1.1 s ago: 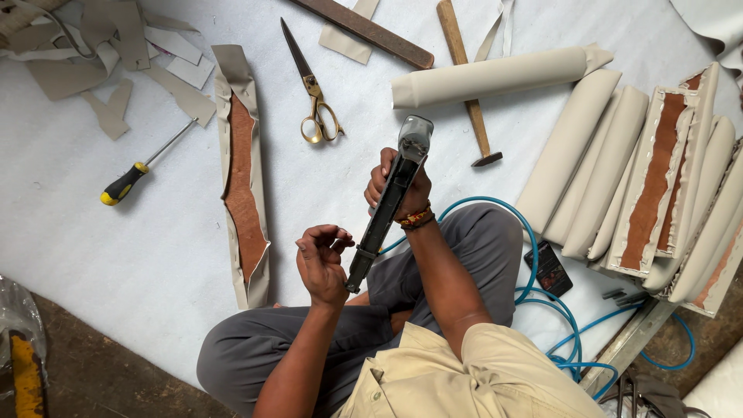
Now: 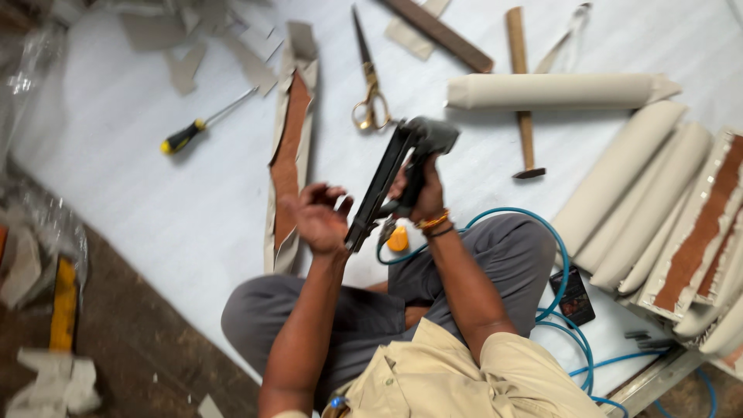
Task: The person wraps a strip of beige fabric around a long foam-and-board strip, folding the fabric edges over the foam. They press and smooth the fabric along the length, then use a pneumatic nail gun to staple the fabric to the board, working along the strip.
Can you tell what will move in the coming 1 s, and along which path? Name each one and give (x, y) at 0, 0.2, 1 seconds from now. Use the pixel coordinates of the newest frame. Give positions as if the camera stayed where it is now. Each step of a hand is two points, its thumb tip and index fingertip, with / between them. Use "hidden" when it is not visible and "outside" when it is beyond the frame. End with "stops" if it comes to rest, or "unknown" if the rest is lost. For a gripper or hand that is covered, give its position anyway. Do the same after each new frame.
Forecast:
pneumatic staple gun: (409, 168) (429, 142) (415, 163)
board strip loosely wrapped in beige fabric: (290, 147) (290, 147) (314, 147)
blue air hose: (540, 219) (545, 221) (566, 204)
left hand: (287, 196)/(325, 186) (252, 172)/(274, 167) (326, 195)/(302, 165)
right hand: (439, 153)/(407, 166) (437, 142)/(434, 142) (402, 174)/(399, 168)

